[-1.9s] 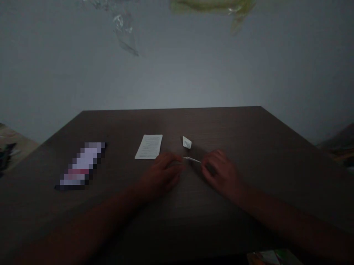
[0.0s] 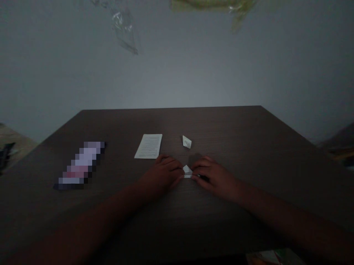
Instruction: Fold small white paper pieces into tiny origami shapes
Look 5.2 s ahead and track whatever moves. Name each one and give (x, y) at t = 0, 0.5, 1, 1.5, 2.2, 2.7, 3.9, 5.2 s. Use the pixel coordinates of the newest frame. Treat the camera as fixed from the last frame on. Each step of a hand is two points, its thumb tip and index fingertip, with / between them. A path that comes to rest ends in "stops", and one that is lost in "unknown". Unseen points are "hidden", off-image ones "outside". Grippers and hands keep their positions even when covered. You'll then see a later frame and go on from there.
right hand: (191, 177)/(188, 179) (193, 171)/(193, 173) (191, 182)/(181, 180) (188, 188)/(178, 177) (185, 193)/(177, 176) (183, 194)/(177, 176) (189, 189)/(181, 179) (193, 183)/(183, 174)

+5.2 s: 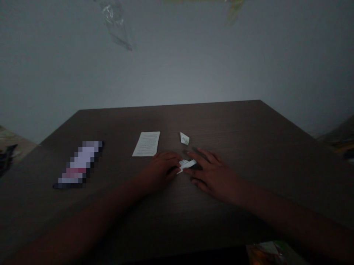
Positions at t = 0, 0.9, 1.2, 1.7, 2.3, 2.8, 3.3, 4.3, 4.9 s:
right hand: (192, 180)/(182, 172) (194, 172)/(189, 158) (193, 167)/(188, 163) (193, 164)/(191, 165) (194, 165)/(192, 165) (189, 176)/(184, 176) (190, 178)/(182, 172) (192, 175)/(185, 168) (193, 167)/(185, 162)

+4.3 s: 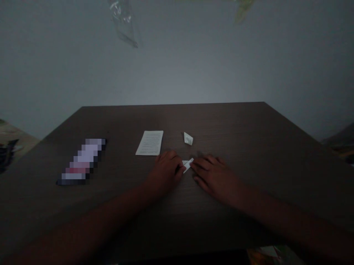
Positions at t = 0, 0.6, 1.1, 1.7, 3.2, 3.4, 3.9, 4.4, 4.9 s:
left hand: (179, 166)/(180, 170) (180, 171)/(187, 173) (181, 176)/(186, 176) (182, 184)/(187, 176) (181, 191)/(191, 181) (182, 191)/(191, 181) (183, 190)/(190, 181) (180, 174)/(185, 171) (178, 174)/(185, 169)
right hand: (194, 175)/(188, 167) (195, 167)/(187, 161) (191, 164)/(186, 162) (193, 173)/(187, 161) (198, 159)/(200, 157) (198, 157)/(201, 156) (196, 156)/(200, 155) (192, 172)/(189, 167) (193, 173)/(192, 171)

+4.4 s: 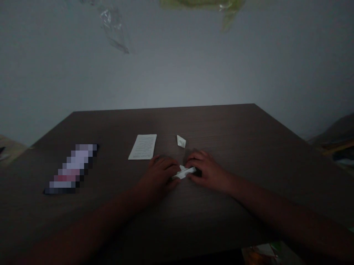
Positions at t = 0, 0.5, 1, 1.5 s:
right hand: (186, 175)/(183, 170) (188, 176)/(187, 173) (189, 174)/(189, 177) (189, 178)/(188, 180)

